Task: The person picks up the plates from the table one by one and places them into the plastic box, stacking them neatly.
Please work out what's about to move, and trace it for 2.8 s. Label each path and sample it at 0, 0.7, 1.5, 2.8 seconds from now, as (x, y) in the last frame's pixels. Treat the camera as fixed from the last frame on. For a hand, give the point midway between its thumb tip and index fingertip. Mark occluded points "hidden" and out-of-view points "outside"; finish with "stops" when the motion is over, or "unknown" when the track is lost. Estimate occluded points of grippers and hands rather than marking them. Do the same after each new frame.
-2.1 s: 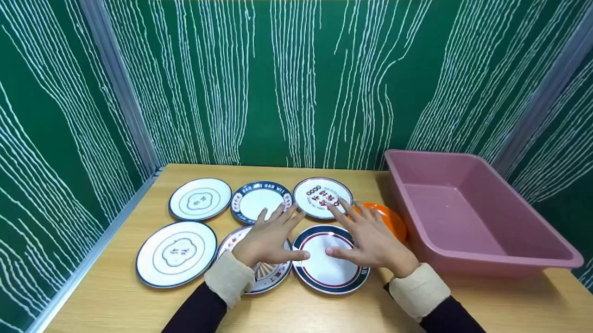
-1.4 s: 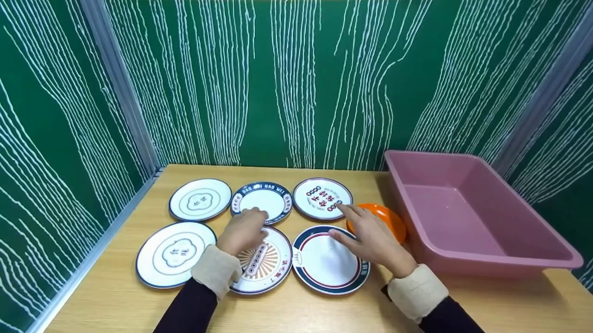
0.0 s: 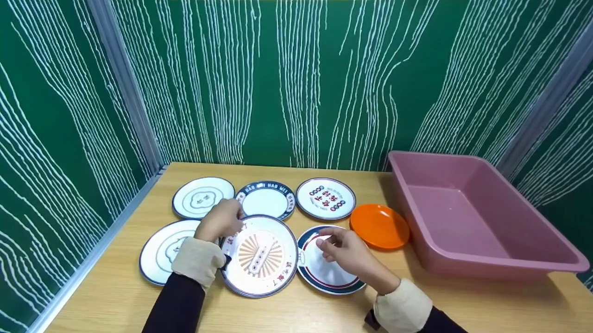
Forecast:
white plate with orange sunburst pattern: (259, 256) (273, 244) (299, 225) (375, 182)
left hand: (254, 222) (262, 212) (277, 204) (218, 193)
right hand: (328, 237) (323, 239) (342, 218) (427, 175)

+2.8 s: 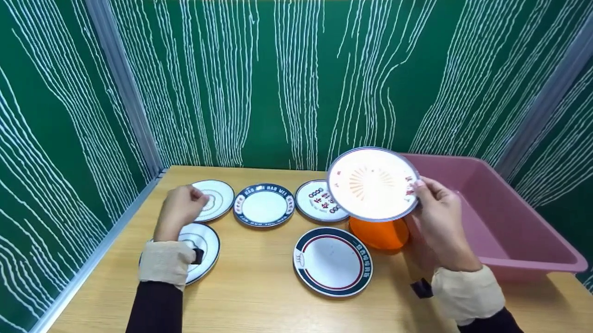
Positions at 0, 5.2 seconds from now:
white plate with orange sunburst pattern: (373, 184) (442, 227)
larger white plate with thin blue rim and flower outline: (193, 250) (185, 238)
left hand: (218, 196) (173, 213)
right hand: (425, 176) (496, 209)

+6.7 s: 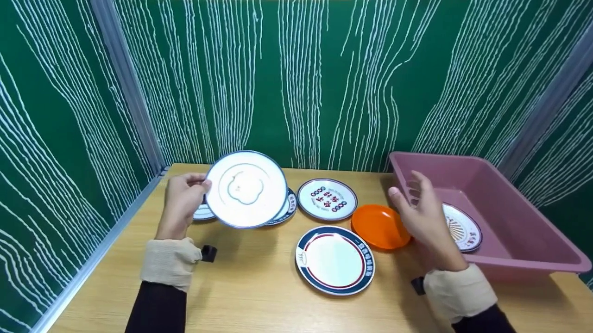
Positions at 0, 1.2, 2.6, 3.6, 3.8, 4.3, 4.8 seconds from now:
larger white plate with thin blue rim and flower outline: (246, 189) (301, 183) (342, 196) (402, 187) (413, 184) (435, 183) (451, 186)
smaller white plate with thin blue rim and flower outline: (203, 211) (203, 211) (203, 211) (203, 211) (203, 211) (203, 211) (210, 199)
left hand: (220, 177) (274, 183) (300, 198) (225, 195) (208, 201) (197, 211) (201, 216)
right hand: (415, 177) (368, 195) (394, 189) (462, 172) (474, 173) (496, 174) (510, 183)

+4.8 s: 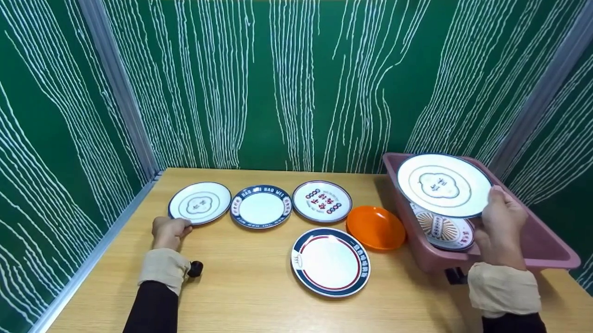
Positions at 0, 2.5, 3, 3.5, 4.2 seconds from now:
larger white plate with thin blue rim and flower outline: (443, 186) (435, 222) (435, 222) (434, 222) (445, 227)
smaller white plate with thin blue rim and flower outline: (199, 203) (193, 206) (190, 202) (193, 194) (206, 184)
left hand: (196, 221) (186, 218) (182, 216) (186, 206) (194, 195)
right hand: (499, 182) (469, 208) unknown

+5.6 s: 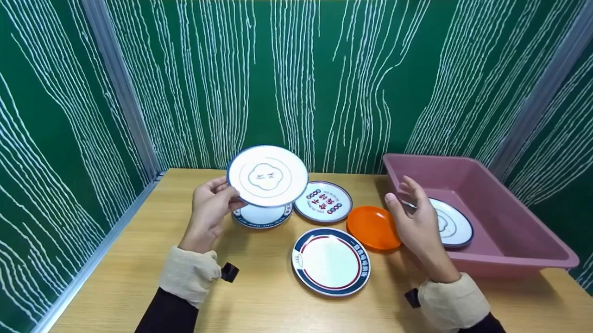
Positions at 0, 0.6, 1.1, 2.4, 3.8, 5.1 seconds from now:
smaller white plate with thin blue rim and flower outline: (267, 176) (297, 188) (317, 198) (362, 188) (447, 187) (450, 206)
left hand: (248, 182) (273, 191) (291, 201) (311, 215) (311, 257) (308, 249)
right hand: (407, 184) (385, 192) (377, 198) (415, 188) (508, 185) (504, 212)

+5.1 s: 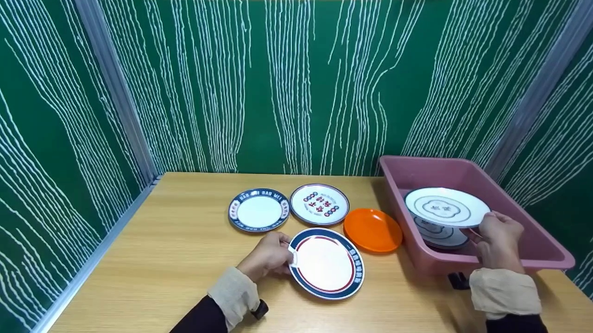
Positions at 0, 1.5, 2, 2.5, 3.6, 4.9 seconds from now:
smaller white plate with thin blue rim and flower outline: (446, 207) (440, 221) (436, 221) stops
plate with navy border and red ring: (325, 264) (323, 261) (320, 253) (317, 248) (313, 227) (322, 214)
left hand: (304, 252) (305, 244) (302, 237) (298, 232) (291, 217) (300, 214)
right hand: (500, 213) (477, 204) unknown

